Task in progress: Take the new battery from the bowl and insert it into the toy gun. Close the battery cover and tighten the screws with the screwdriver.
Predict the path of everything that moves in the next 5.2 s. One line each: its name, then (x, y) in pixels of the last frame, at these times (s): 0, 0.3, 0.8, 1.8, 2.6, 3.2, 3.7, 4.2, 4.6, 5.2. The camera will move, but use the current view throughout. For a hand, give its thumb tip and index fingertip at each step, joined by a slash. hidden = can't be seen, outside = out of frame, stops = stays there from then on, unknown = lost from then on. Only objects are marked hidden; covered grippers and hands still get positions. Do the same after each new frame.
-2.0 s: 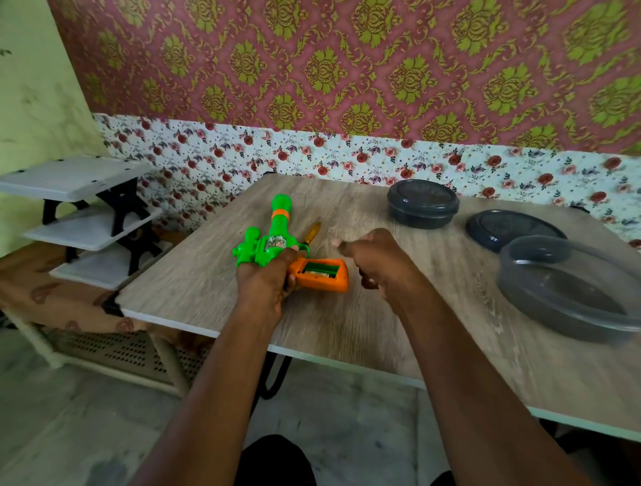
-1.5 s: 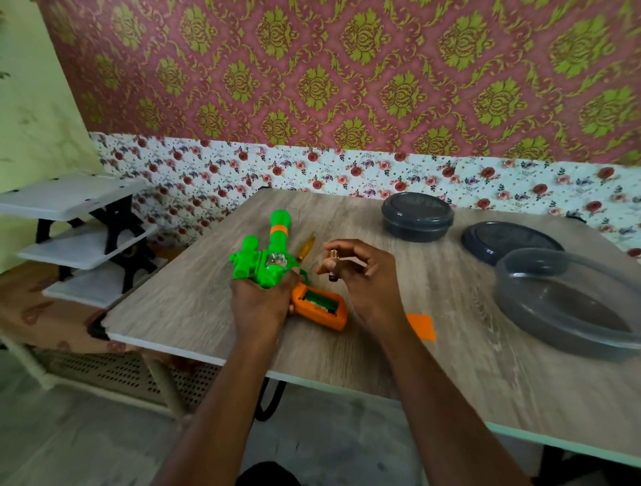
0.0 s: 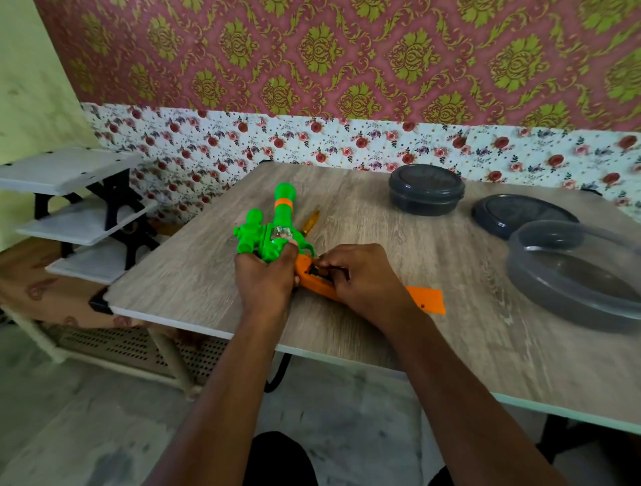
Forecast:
orange battery cover: (426, 300) (426, 300) (426, 300) (439, 294) (330, 268) (314, 283) (312, 286) (318, 284) (318, 278) (330, 288)
left hand: (290, 242)/(278, 241) (290, 245)/(280, 242) (294, 234)/(273, 243) (290, 232)/(277, 251) (295, 235)/(289, 240) (293, 237)/(290, 250) (293, 237)/(288, 251) (293, 237)/(286, 255) (296, 238)/(283, 240) (291, 238)/(280, 248)
right hand: (335, 267)/(318, 264) (330, 268)/(322, 277) (334, 277)/(317, 267) (435, 308)/(432, 275) (326, 271)/(333, 251) (315, 291)/(324, 272) (312, 292)/(322, 275) (319, 294)/(326, 277) (330, 279)/(329, 279) (403, 270)/(399, 267)

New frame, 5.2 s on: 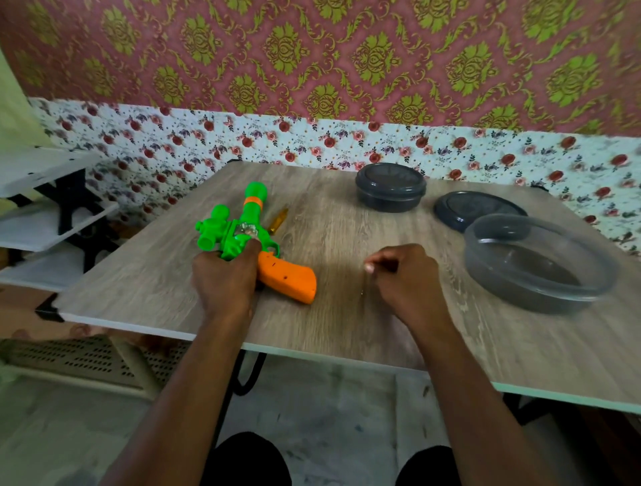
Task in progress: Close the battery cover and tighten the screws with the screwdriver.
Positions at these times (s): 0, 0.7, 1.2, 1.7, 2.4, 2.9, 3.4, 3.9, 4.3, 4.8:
tiny metal screw: (362, 293) (355, 284) (295, 257) (291, 268) (284, 274) (281, 275) (282, 275) (283, 275) (295, 272) (295, 272)
right hand: (367, 264)/(363, 262) (358, 281)/(358, 283) (303, 257)/(295, 253) (296, 267)/(291, 263) (286, 278)/(287, 275) (283, 279)/(288, 274) (284, 283)/(290, 276) (294, 286)/(293, 286) (300, 259)/(289, 256) (288, 234)/(275, 219)

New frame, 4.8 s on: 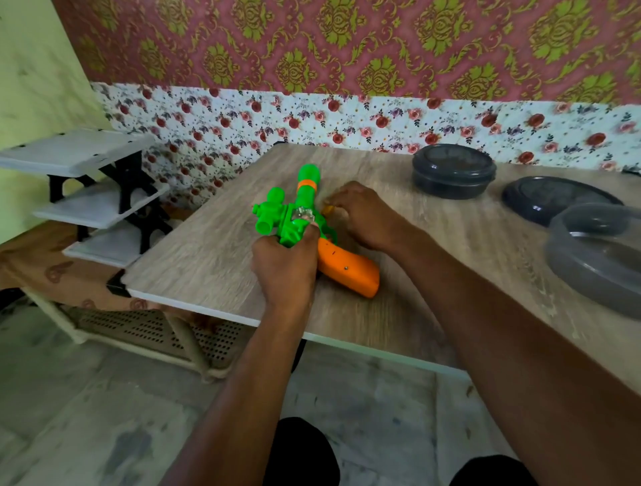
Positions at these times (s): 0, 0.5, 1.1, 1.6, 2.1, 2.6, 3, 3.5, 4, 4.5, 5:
green and orange toy gun: (303, 217) (303, 216) (333, 207) stops
yellow-handled screwdriver: (327, 209) (333, 205) (383, 200) (428, 196) (406, 210) (402, 211) (399, 206) (388, 206) (379, 211) (376, 213) (379, 217)
left hand: (315, 221)/(307, 235) (319, 221)/(309, 233) (351, 228)/(343, 216) (354, 230)/(348, 219) (355, 230)/(352, 219) (355, 229)/(347, 219) (357, 228)/(349, 217) (356, 229)/(348, 218) (353, 230)/(354, 216) (354, 229)/(354, 213) (354, 229)/(351, 211)
right hand: (343, 219)/(328, 203) (346, 205)/(336, 191) (387, 212)/(384, 194) (427, 185)/(427, 188) (397, 201)/(404, 203) (393, 204)/(402, 200) (380, 209)/(403, 167) (387, 194)/(394, 159) (384, 177)/(374, 158) (379, 187)/(372, 152) (379, 186)/(375, 156)

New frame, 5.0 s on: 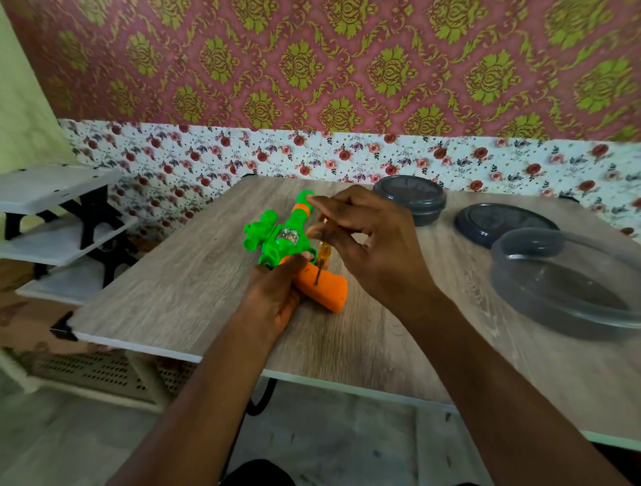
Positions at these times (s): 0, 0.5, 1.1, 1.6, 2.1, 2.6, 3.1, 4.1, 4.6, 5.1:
yellow-handled screwdriver: (324, 251) (319, 247) (317, 249) (311, 246) (319, 242) stops
right hand: (323, 221)/(317, 194) (325, 219)/(312, 198) (313, 218)/(306, 200) (304, 216)/(297, 205) (323, 211)/(308, 200) (321, 217)/(309, 199) (315, 220)/(314, 203) (333, 214)/(314, 201) (334, 217)/(319, 205) (315, 218)/(313, 200)

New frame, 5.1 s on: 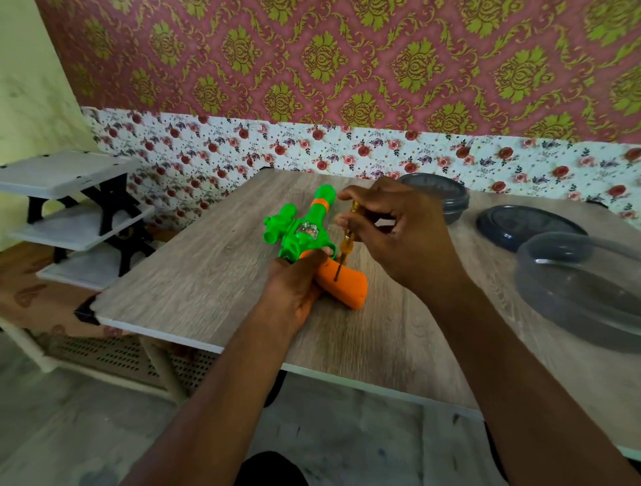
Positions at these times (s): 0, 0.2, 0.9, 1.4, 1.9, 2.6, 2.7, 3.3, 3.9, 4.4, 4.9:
right hand: (341, 213)/(340, 194) (337, 206)/(331, 193) (332, 220)/(331, 210) (328, 210)/(327, 183) (329, 212)/(329, 199) (341, 226)/(338, 221) (335, 222)/(340, 216) (334, 222)/(330, 201) (333, 226)/(315, 190) (324, 226)/(336, 214) (338, 229)/(329, 217)

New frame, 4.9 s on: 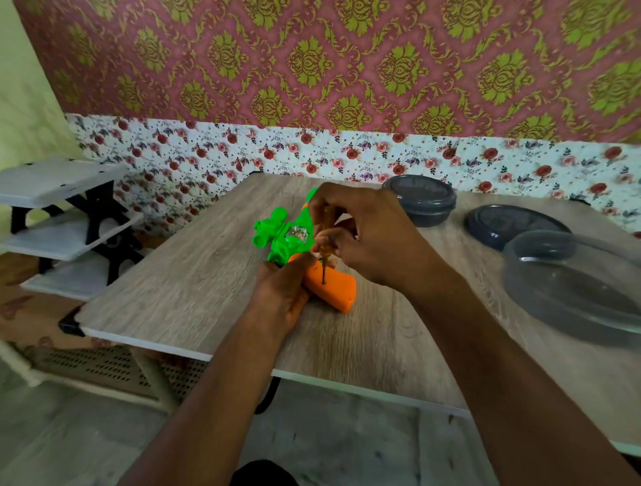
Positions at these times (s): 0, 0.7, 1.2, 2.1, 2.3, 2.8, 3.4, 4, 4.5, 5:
yellow-handled screwdriver: (325, 251) (323, 246) (329, 247) (329, 251) (330, 250) (370, 214) (341, 263) hidden hidden (367, 258)
clear plastic bowl: (575, 286) (575, 286) (575, 286) (575, 286) (575, 286) (575, 286) (575, 286) (575, 286) (575, 286) (514, 273)
left hand: (316, 258)/(315, 248) (316, 258)/(316, 245) (320, 258)/(319, 247) (319, 258)/(317, 238) (319, 258)/(316, 245) (323, 249)/(294, 254) (307, 255)/(270, 250) (293, 266)/(271, 248) (371, 260)/(373, 243) (449, 254)/(450, 239)
right hand: (325, 232)/(316, 221) (312, 226)/(300, 215) (314, 211)/(312, 207) (336, 232)/(322, 231) (332, 229)/(326, 228) (372, 214)/(364, 196) (349, 271)/(342, 270) (371, 277)/(341, 258) (459, 254)/(463, 242) (486, 298)/(481, 273)

